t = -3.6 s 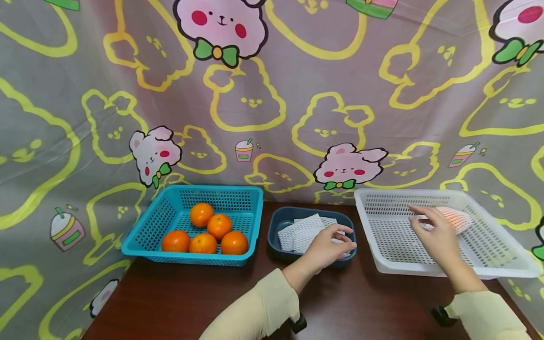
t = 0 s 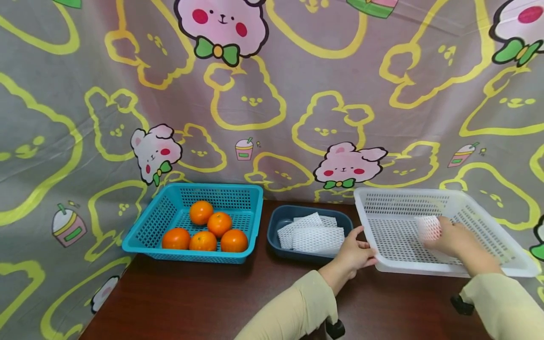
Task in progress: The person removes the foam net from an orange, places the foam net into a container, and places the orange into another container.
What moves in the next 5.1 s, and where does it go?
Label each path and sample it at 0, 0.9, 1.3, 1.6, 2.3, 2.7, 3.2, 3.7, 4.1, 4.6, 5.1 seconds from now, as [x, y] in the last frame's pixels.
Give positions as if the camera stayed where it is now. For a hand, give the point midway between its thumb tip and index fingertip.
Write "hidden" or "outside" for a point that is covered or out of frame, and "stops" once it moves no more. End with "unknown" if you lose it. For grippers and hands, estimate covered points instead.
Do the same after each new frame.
orange: [434, 231] [404, 221] [390, 224] [379, 237] [345, 260] [330, 274] [323, 281] [325, 286] stops
white foam net: [429, 230] [401, 219] [388, 221] [379, 234] [345, 259] [331, 274] [324, 281] stops
left hand: [373, 239] [375, 241] [369, 241] [353, 244] [328, 264] [320, 271] [317, 274] [320, 277] [317, 278] [319, 273] [320, 281]
right hand: [434, 232] [398, 223] [382, 225] [371, 236] [338, 260] [325, 274] [319, 280] [322, 280] [323, 285] [322, 278] [321, 282]

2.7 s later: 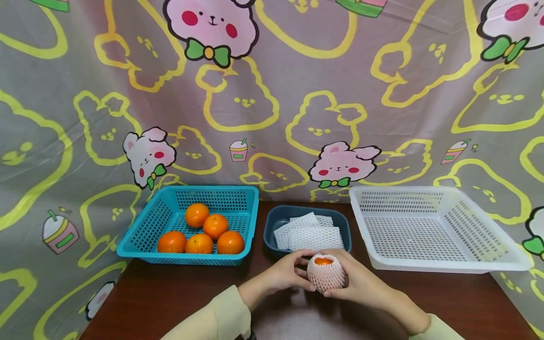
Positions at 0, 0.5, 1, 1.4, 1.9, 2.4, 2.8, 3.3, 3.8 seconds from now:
orange: [326, 274] [319, 281] [321, 286] [319, 288] [318, 287] [319, 286] [313, 290] [314, 288] [310, 284]
white foam net: [326, 274] [319, 281] [321, 283] [320, 283] [320, 280] [320, 281] [316, 283] [317, 279] [319, 273]
left hand: [316, 271] [314, 274] [316, 277] [313, 278] [315, 273] [316, 280] [311, 280] [313, 278] [315, 285]
right hand: [321, 273] [315, 280] [318, 280] [319, 285] [319, 277] [318, 282] [316, 284] [318, 278] [320, 271]

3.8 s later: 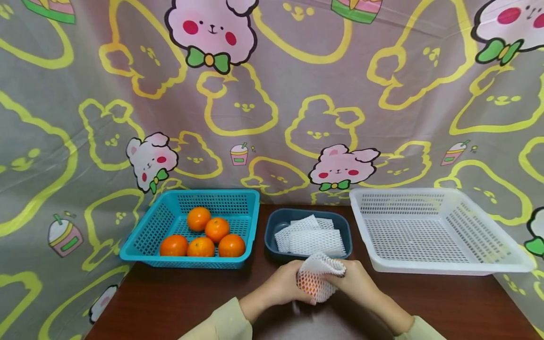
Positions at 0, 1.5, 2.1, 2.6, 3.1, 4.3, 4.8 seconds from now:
orange: [311, 286] [308, 289] [310, 288] [310, 288] [309, 287] [293, 270] [258, 251]
white foam net: [320, 275] [302, 211] [292, 217] [294, 225] [293, 224] [293, 223] [298, 217]
left hand: [316, 287] [312, 292] [314, 291] [313, 291] [313, 291] [297, 267] [262, 247]
right hand: [321, 274] [311, 210] [296, 217] [292, 232] [299, 222] [299, 215] [276, 226]

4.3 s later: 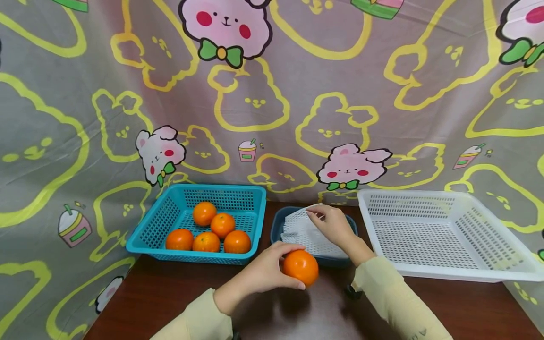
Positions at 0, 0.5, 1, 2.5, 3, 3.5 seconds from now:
orange: [300, 269] [266, 249] [235, 229] [189, 216] [198, 220] hidden
left hand: [304, 267] [269, 246] [237, 225] [185, 211] [196, 217] unknown
right hand: [306, 214] [284, 224] [258, 235] stops

